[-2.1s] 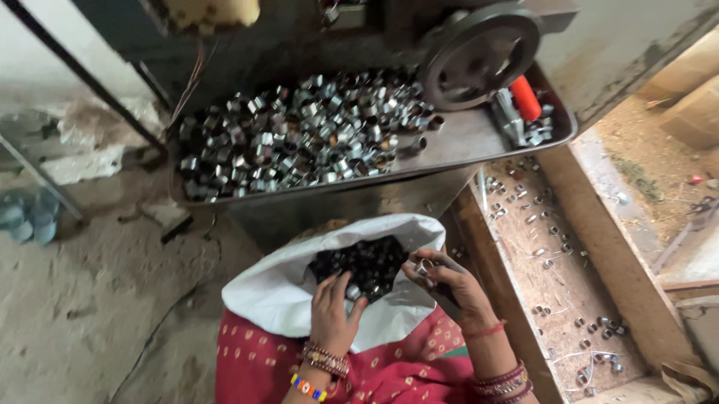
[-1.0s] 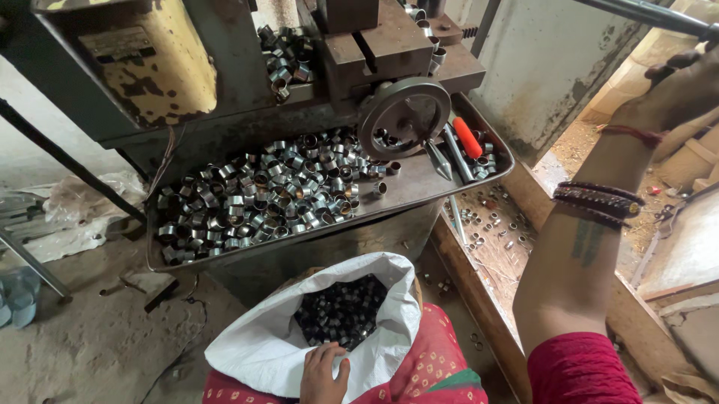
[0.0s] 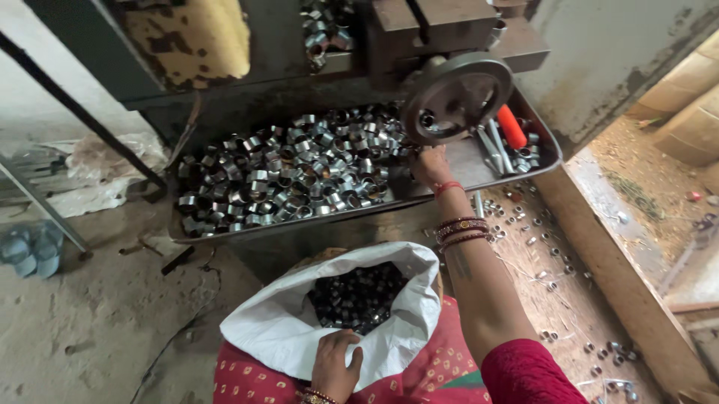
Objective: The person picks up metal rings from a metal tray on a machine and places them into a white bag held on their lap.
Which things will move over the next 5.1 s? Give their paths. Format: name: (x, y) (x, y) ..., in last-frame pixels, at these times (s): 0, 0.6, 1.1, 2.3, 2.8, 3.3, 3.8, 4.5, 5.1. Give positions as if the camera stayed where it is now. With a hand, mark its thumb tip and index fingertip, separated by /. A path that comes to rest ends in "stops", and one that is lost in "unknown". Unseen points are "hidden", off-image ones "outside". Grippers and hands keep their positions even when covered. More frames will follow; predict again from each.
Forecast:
handful of metal rings: hidden (400, 176) (415, 164) (350, 321) (355, 333) (351, 342) (339, 321) hidden hidden
left hand: (358, 350)/(356, 340) (359, 347)/(355, 338) (354, 335)/(354, 331) (336, 305)/(364, 300) (351, 318)/(366, 312) (348, 319)/(369, 314) (353, 325)/(335, 296) (359, 339)/(352, 327) (352, 327)/(353, 319)
right hand: (404, 153)/(420, 140) (390, 194)/(409, 161) (406, 158)/(414, 148) (357, 310)/(332, 287) (360, 324)/(337, 297) (365, 320)/(357, 292) (388, 253)/(396, 215) (362, 201)/(391, 158) (385, 165)/(385, 155)

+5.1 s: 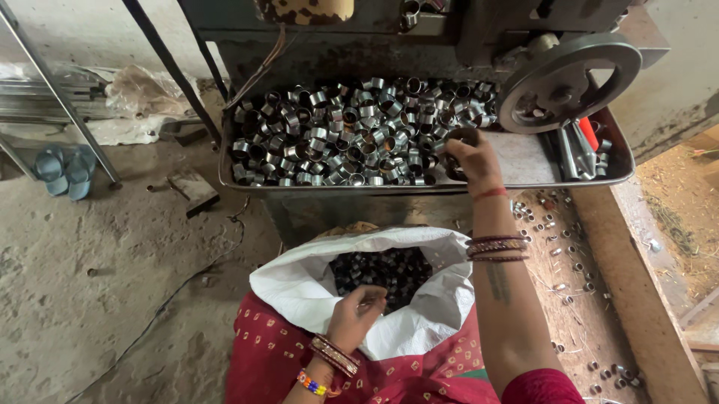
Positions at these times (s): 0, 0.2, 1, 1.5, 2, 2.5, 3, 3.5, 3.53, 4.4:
handful of metal rings: (455, 155) (455, 160) (381, 286) (391, 299) (399, 297) (398, 299) (416, 331) (434, 305) (432, 304) (394, 288)
left hand: (385, 301)/(385, 293) (364, 276)/(377, 276) (349, 268)/(377, 262) (375, 281)/(394, 273) (366, 284)/(380, 274) (363, 277)/(380, 274) (374, 293)/(368, 275) (392, 359)/(394, 345) (392, 353)/(394, 338) (360, 277)/(373, 270)
right hand: (448, 142)/(448, 132) (465, 140)/(457, 138) (387, 281)/(384, 267) (430, 268)/(421, 266) (449, 267)/(435, 269) (443, 273)/(430, 281) (403, 336)/(401, 331) (441, 283)/(422, 291) (440, 283)/(421, 290) (438, 267)/(393, 262)

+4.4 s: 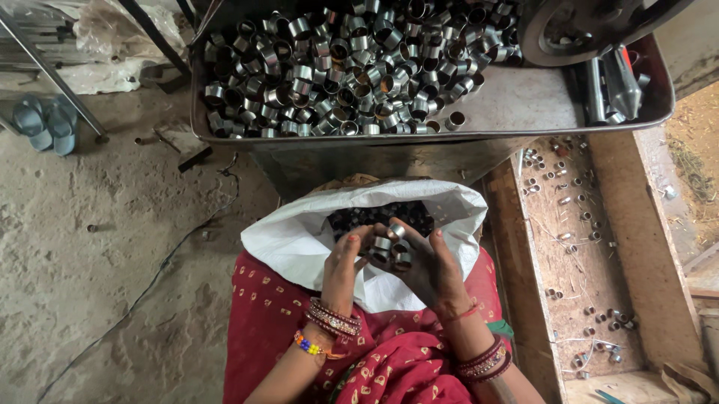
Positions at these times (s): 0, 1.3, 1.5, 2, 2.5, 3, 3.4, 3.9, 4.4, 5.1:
handful of metal rings: hidden (311, 61) (311, 61) (311, 61) (319, 63) (335, 98) (378, 222) (363, 248) (369, 256) (375, 257)
handful of metal rings: hidden (454, 73) (454, 73) (454, 73) (472, 72) (446, 195) (399, 249) (401, 262) (394, 256) (423, 264)
left hand: (355, 238)/(369, 230) (342, 71)/(335, 47) (331, 67)/(316, 41) (347, 75)/(337, 54) (352, 75)/(342, 51) (362, 98)/(348, 89) (367, 215)/(371, 208) (347, 231)/(363, 240) (360, 234)/(371, 238) (380, 270)/(373, 246)
right hand: (439, 229)/(391, 222) (397, 118)/(449, 54) (426, 99)/(458, 62) (439, 87)/(464, 60) (466, 73)/(466, 61) (457, 170)/(445, 160) (403, 223)/(390, 218) (400, 240)/(389, 232) (386, 252)/(382, 223) (419, 236)/(410, 229)

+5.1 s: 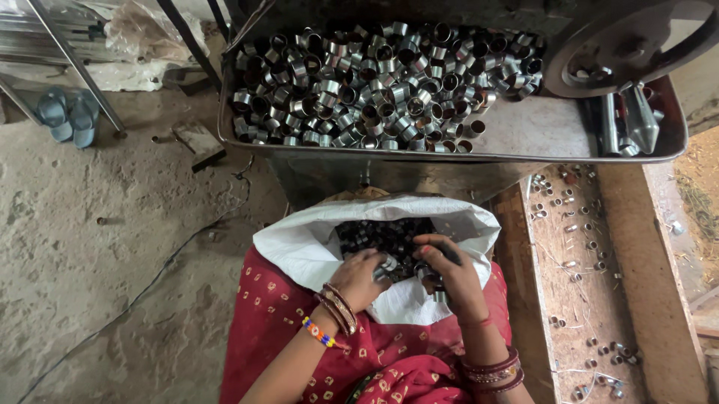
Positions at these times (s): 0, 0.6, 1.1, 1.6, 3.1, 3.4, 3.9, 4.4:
white woven bag: (377, 256) (377, 256) (380, 279) (378, 268) (389, 228) (394, 221) (390, 220) (382, 232)
brown burlap sack: (362, 194) (362, 194) (417, 204) (410, 188) hidden hidden hidden hidden
handful of metal rings: (431, 278) (413, 280) (406, 289) (410, 275) hidden hidden hidden hidden
left hand: (388, 281)/(381, 257) (367, 199)/(360, 196) (380, 216)/(364, 213) (374, 221)/(359, 213) (379, 232)/(374, 213) (354, 167)/(340, 168) (397, 222)/(375, 205) (393, 313)/(373, 304)
right hand: (429, 250)/(420, 243) (416, 252)/(403, 255) (404, 264)/(396, 270) (416, 250)/(406, 255) (419, 204)/(438, 170) (431, 198)/(439, 163) (423, 207)/(439, 162) (417, 167)/(433, 160)

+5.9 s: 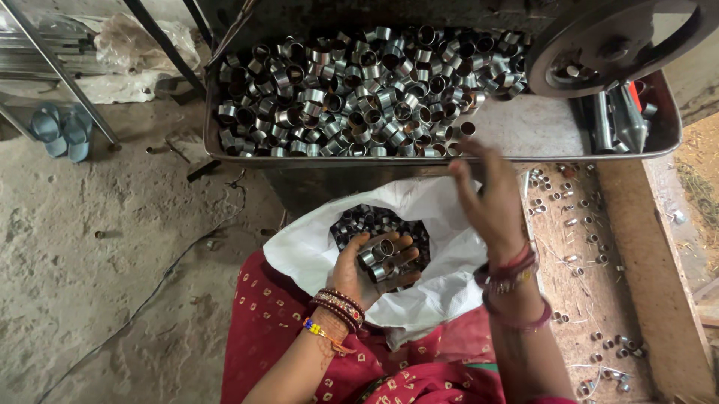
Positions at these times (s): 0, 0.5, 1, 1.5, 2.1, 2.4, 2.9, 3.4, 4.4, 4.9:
handful of metal rings: (384, 260) (365, 259) (364, 265) hidden hidden hidden hidden hidden hidden hidden
handful of metal rings: hidden (462, 125) (462, 125) (468, 114) (393, 254) (393, 254) (391, 254) (452, 251) (379, 274) (375, 279)
left hand: (365, 234)/(393, 234) (384, 255)/(373, 245) (384, 263)/(379, 257) (367, 244)/(382, 244) (369, 222)/(394, 218) (370, 229)/(399, 229) (378, 232)/(398, 232) (382, 237)/(388, 234) (380, 254)/(389, 260) (375, 261)/(382, 267)
right hand: (454, 163)/(462, 147) (424, 150)/(468, 114) (420, 152)/(467, 102) (449, 122)/(475, 100) (390, 272)/(382, 235) (412, 252)/(399, 224) (440, 242)/(432, 218) (451, 225)/(437, 217) (245, 140)/(221, 83) (327, 84)/(335, 62)

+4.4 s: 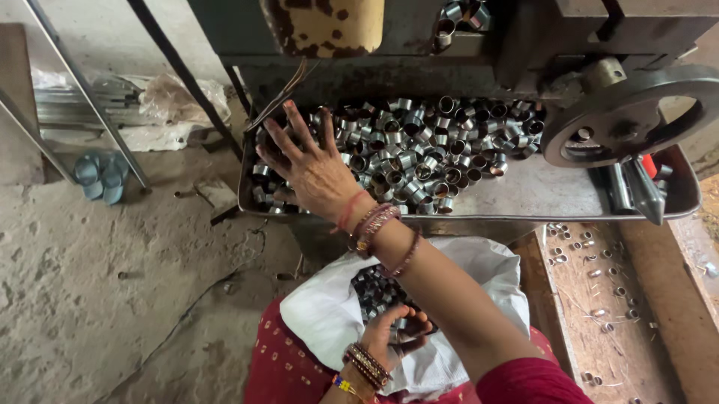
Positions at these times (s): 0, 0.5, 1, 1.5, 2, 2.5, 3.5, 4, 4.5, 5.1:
handful of metal rings: hidden hidden (490, 145) (523, 196) (400, 319) (430, 309) (416, 325) (442, 325) (428, 333) (458, 319)
left hand: (402, 307)/(411, 313) (397, 313)/(404, 320) (398, 316)/(401, 324) (394, 310)/(406, 309) (392, 295)/(414, 295) (389, 297)/(410, 296) (402, 300)/(417, 304) (400, 301)/(426, 300) (399, 298)/(420, 306) (399, 305)/(394, 303)
right hand: (280, 196)/(264, 147) (357, 147)/(365, 127) (445, 143)/(456, 112) (545, 155)/(535, 143) (403, 319)/(397, 292) (469, 289)/(455, 265) (424, 315)/(419, 290) (488, 302)/(466, 285) (454, 314)/(436, 297) (491, 298)/(454, 278)

